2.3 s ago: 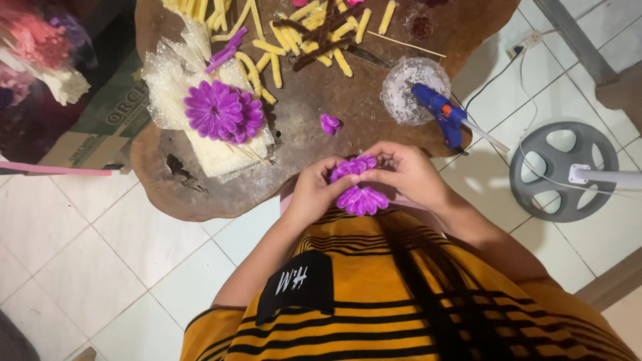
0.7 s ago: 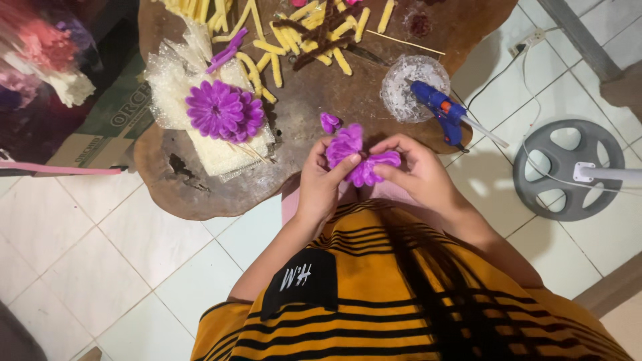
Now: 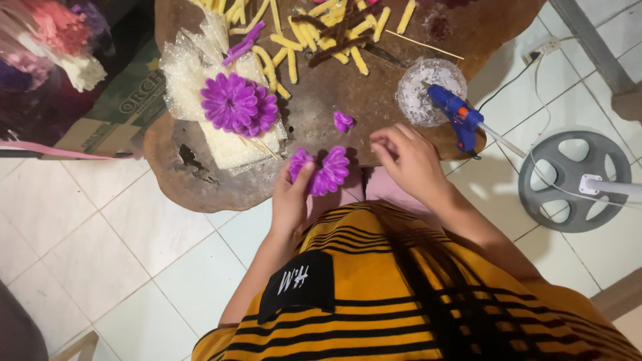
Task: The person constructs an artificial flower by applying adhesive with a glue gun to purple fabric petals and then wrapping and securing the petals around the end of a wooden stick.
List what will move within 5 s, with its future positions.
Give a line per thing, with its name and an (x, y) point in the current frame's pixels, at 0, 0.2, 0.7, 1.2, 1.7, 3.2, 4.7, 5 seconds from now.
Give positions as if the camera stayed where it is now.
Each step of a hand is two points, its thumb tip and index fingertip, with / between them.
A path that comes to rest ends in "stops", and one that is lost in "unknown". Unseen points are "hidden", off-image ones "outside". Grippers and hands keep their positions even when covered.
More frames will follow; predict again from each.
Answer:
purple flower petal ring: (321, 172) (326, 169) (380, 170) (380, 168) (382, 170) (378, 180) (371, 178) (370, 179)
blue hot glue gun: (456, 110) (456, 110) (461, 110) (491, 116) (462, 165) (472, 180) (484, 179) (469, 182)
left hand: (315, 161)/(314, 160) (324, 161)/(320, 159) (380, 159)/(375, 149) (374, 152)/(379, 150) (389, 151)/(393, 147) (386, 160)/(399, 149) (381, 156)/(384, 173) (379, 159)/(381, 177)
right hand: (373, 148)/(373, 141) (424, 164)/(419, 163) (451, 140)/(477, 119) (481, 132)/(478, 128) (446, 181)/(462, 158) (455, 193)/(472, 170) (453, 191)/(471, 167) (452, 194)/(466, 174)

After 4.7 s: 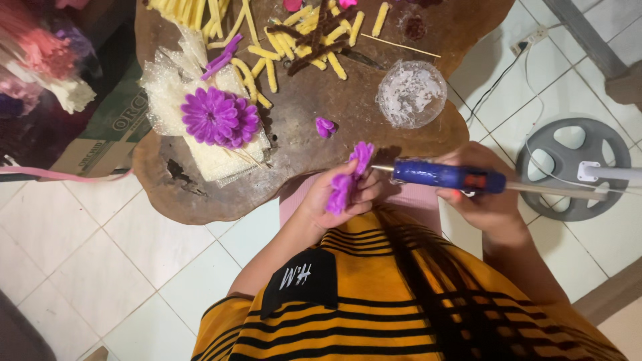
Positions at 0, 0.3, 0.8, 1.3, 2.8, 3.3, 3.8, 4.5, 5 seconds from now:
purple flower petal ring: (348, 180) (347, 181) (343, 183) (343, 185) (344, 187) (342, 188) (340, 189) (331, 175) (320, 172)
blue hot glue gun: (448, 176) (438, 181) (443, 178) (435, 186) (435, 187) (434, 184) (457, 153) (434, 104) (443, 86)
left hand: (355, 159)/(361, 175) (355, 162)/(358, 179) (354, 166)/(357, 184) (355, 173)/(357, 188) (351, 174)/(353, 184) (353, 176)/(356, 182) (348, 175)/(352, 176) (323, 167)/(320, 160) (312, 167)/(310, 163)
right hand: (428, 189)/(443, 164) (428, 192)/(441, 171) (424, 191)/(439, 169) (429, 199)/(445, 176) (427, 194)/(440, 171) (423, 198)/(434, 176) (445, 166)/(468, 145) (422, 143)/(454, 120) (453, 122)/(465, 106)

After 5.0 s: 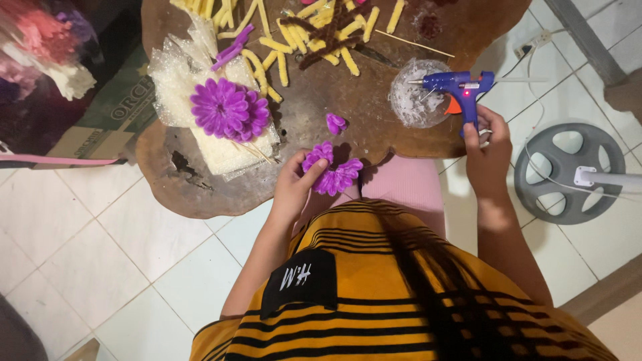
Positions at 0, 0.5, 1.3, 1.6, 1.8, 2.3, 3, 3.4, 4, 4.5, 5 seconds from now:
purple flower petal ring: (331, 170) (336, 169) (327, 172) (315, 178) (315, 173) (339, 166) (344, 157) (363, 171) (370, 179) (374, 170) (381, 173)
blue hot glue gun: (460, 88) (456, 111) stops
small purple petal: (336, 123) (336, 123) (336, 123) (326, 125) (339, 125) (375, 151) (385, 158) (398, 151) (408, 152) (410, 146) (403, 154)
left hand: (323, 164)/(321, 161) (329, 159)/(327, 157) (321, 165)/(319, 162) (306, 169)/(305, 165) (307, 166)/(305, 160) (340, 162)/(328, 146) (361, 168)/(339, 142) (357, 167)/(353, 156) (368, 179)/(363, 167) (362, 160)/(355, 146) (377, 170)/(367, 152)
right hand: (467, 125)/(479, 108) (453, 143)/(480, 123) (363, 135)/(368, 125) (334, 134)/(338, 127) (345, 134)/(351, 127) (380, 162)/(381, 149) (389, 165)/(395, 158) (402, 155)/(405, 158) (425, 168)/(419, 153) (413, 149)/(423, 145) (401, 162)/(415, 154)

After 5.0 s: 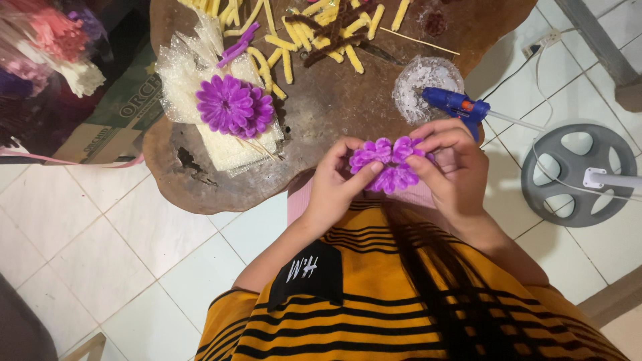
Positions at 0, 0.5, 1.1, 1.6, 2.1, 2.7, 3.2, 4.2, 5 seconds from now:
left hand: (380, 165)/(369, 147) (384, 164)/(375, 150) (384, 162)/(374, 152) (386, 165)/(377, 158) (388, 164)/(377, 159) (390, 164)/(380, 145) (390, 168)/(382, 162) (392, 168)/(383, 148) (391, 173)/(384, 161)
right hand: (403, 156)/(418, 149) (397, 158)/(413, 152) (397, 161)/(410, 151) (399, 161)/(422, 144) (394, 159)/(401, 165) (400, 164)/(408, 164) (399, 163)/(405, 166) (397, 163)/(402, 154) (399, 166)/(399, 157)

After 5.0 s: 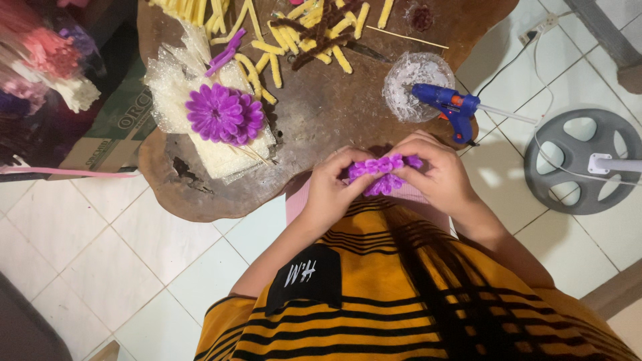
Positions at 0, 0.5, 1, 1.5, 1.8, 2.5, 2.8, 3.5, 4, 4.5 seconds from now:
purple flower petal ring: (382, 173) (378, 173) (378, 183) (378, 169) (375, 173) (380, 165) (378, 169) (371, 166) (374, 173) (363, 156)
left hand: (380, 175)/(373, 162) (380, 172)/(373, 165) (384, 179)/(377, 169) (373, 167)/(368, 160) (375, 171)/(366, 170) (375, 163)/(367, 151) (375, 164)/(366, 161) (364, 151)/(359, 148) (374, 167)/(367, 163) (357, 153)/(354, 146)
right hand: (388, 167)/(388, 158) (388, 174)/(386, 153) (392, 160)/(378, 151) (378, 168)/(384, 162) (377, 172)/(387, 167) (379, 164)/(390, 162) (380, 164)/(395, 163) (389, 158)/(390, 141) (386, 164)/(390, 150) (428, 153)/(423, 135)

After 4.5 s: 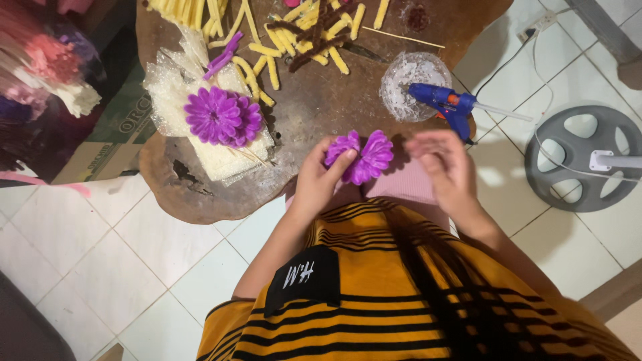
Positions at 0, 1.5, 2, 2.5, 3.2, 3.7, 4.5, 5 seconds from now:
purple flower petal ring: (359, 157) (387, 157) (384, 159) (384, 166) (384, 171) (386, 174) stops
blue hot glue gun: (443, 102) (468, 130) (480, 138) (472, 159) (463, 164) (468, 165) stops
left hand: (353, 155)/(350, 148) (387, 153)/(387, 145) (378, 148)/(386, 138) (378, 148)/(379, 143) (379, 151)/(382, 146) (380, 155)/(384, 151) (380, 156)/(390, 149) (382, 158)/(395, 151)
right hand: (423, 153)/(418, 136) (461, 149)/(435, 129) (473, 152)/(462, 132) (458, 168)/(470, 159) (446, 174)/(466, 168) (451, 177)/(466, 167) stops

